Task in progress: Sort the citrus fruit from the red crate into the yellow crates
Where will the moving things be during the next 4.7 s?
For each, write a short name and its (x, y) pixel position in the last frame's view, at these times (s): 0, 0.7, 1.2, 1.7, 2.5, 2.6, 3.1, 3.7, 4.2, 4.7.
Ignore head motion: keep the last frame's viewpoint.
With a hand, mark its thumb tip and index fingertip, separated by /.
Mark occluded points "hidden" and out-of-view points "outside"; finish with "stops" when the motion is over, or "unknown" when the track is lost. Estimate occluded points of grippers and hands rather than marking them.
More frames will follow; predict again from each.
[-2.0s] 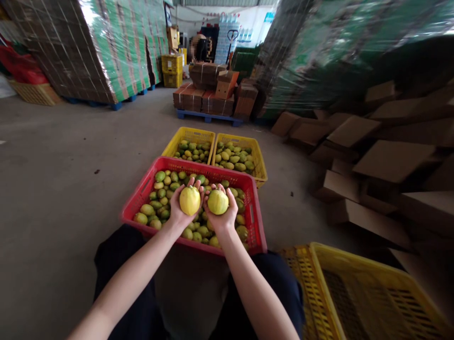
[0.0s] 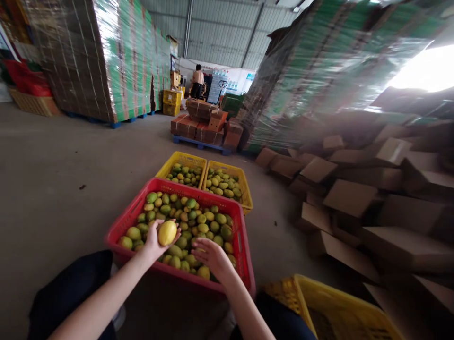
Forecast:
large yellow lemon: hidden hidden hidden hidden hidden hidden (210, 248) (231, 237) (240, 239) (240, 237)
right hand: (202, 239)/(197, 240) (212, 246)/(209, 247) (196, 259)/(192, 259) (216, 248)/(213, 253) (210, 219)/(204, 214) (210, 223)/(203, 218) (210, 255)/(208, 240) (237, 232)/(227, 227) (246, 235)/(237, 231) (244, 231)/(236, 229)

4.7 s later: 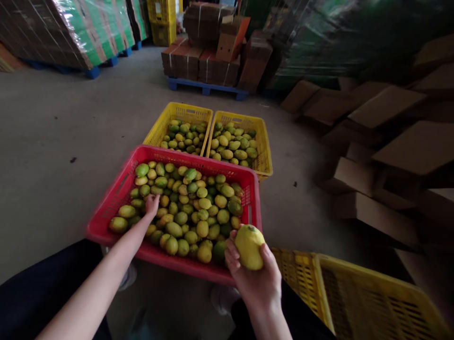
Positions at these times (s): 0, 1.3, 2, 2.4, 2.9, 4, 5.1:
large yellow lemon: (250, 246) (224, 242) (196, 252) (192, 249) (201, 233) (206, 211) (182, 231)
oval light green lemon: hidden (173, 218) (160, 243) (160, 240) (166, 211) (173, 204) (154, 230)
left hand: (161, 197)/(159, 197) (168, 209)/(179, 208) (172, 259)/(172, 238) (162, 261)/(167, 209) (162, 200)/(172, 183) (170, 193)/(176, 182) (138, 208)/(167, 221)
right hand: (258, 240)/(245, 228) (230, 230)/(226, 223) (185, 254)/(199, 249) (180, 260)/(204, 224) (213, 214)/(206, 207) (219, 198)/(206, 198) (168, 238)/(178, 217)

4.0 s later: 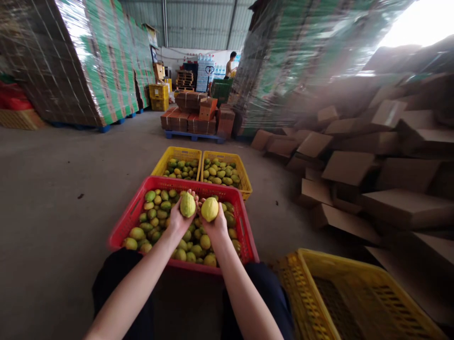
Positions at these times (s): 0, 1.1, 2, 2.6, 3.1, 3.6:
large yellow lemon: (209, 209) (198, 210) (211, 210) (210, 211) (229, 217) (239, 230)
oval light green lemon: (187, 205) (182, 210) (183, 205) (188, 210) (193, 239) (183, 169)
left hand: (185, 197)/(188, 189) (174, 195)/(189, 206) (177, 192)/(184, 188) (186, 198)/(191, 190) (200, 246)/(205, 237) (167, 196)/(166, 191)
right hand: (216, 199)/(209, 199) (190, 217)/(195, 202) (217, 200)/(213, 195) (220, 200)/(215, 196) (235, 209)/(232, 203) (244, 219)/(242, 213)

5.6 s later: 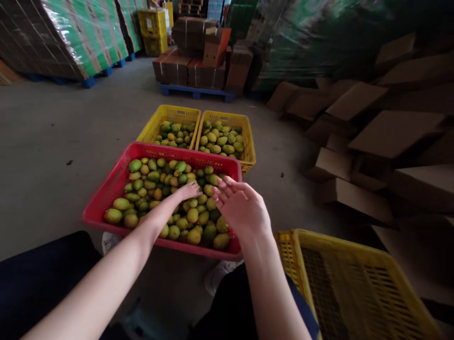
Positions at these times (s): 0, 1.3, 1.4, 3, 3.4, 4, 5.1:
small yellow lemon: hidden (126, 209) (126, 210) (134, 209) (142, 199) (130, 206) (164, 188)
large yellow-green lemon: hidden hidden hidden (191, 196) (199, 174) (165, 206) (197, 196)
left hand: (198, 195)/(201, 194) (127, 194)/(130, 193) (127, 194)/(130, 193) (135, 195)/(138, 195) (139, 188)/(141, 186) (124, 187)/(147, 199) (170, 204)/(163, 177)
right hand: (232, 184)/(229, 178) (205, 211)/(201, 204) (204, 209)/(203, 202) (189, 192)/(192, 189) (206, 161)/(191, 166) (180, 197)/(168, 191) (217, 185)/(205, 182)

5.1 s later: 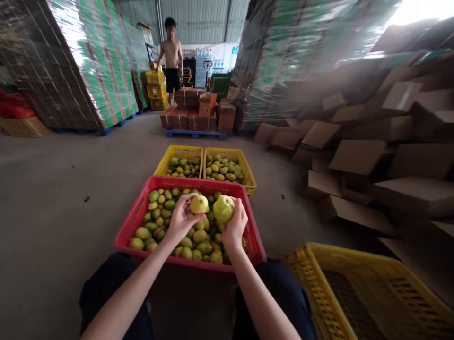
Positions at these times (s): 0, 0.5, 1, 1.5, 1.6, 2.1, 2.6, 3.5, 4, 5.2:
small yellow lemon: (199, 205) (192, 205) (187, 211) (190, 200) (191, 202) (191, 198) (183, 208) (186, 212) stops
large yellow-green lemon: (223, 210) (213, 206) (204, 220) (211, 206) (213, 203) (213, 202) (217, 210) (208, 214) (208, 215) (214, 216)
left hand: (206, 216)/(197, 197) (200, 218)/(189, 196) (188, 198)/(190, 216) (197, 208)/(191, 193) (199, 213)/(193, 194) (191, 205)/(185, 193) (182, 196)/(186, 200) (183, 203)/(189, 205) (179, 200)/(184, 201) (180, 201)/(187, 201)
right hand: (238, 199)/(227, 199) (210, 216)/(218, 195) (205, 205)/(201, 213) unknown

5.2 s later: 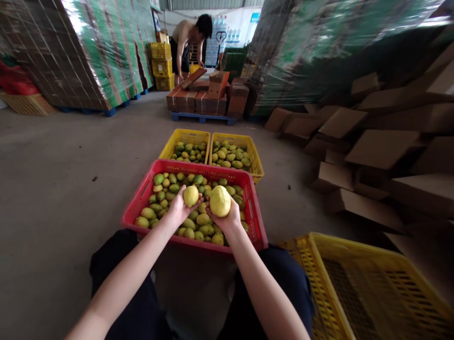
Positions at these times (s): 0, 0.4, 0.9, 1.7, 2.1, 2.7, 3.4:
small yellow lemon: (191, 195) (192, 197) (192, 194) (193, 186) (199, 192) (190, 193) (203, 212)
large yellow-green lemon: (220, 201) (215, 206) (214, 203) (221, 190) (220, 190) (228, 197) (250, 207)
left hand: (187, 185)/(193, 186) (190, 187)/(194, 188) (188, 187)/(198, 189) (202, 193)/(193, 178) (201, 197)/(205, 183) (188, 183)/(197, 181) (207, 214)/(212, 228)
right hand: (223, 192)/(216, 192) (220, 189)/(214, 195) (221, 193)/(212, 194) (214, 194)/(225, 180) (218, 196)/(225, 182) (239, 184)/(224, 183) (259, 196)/(250, 193)

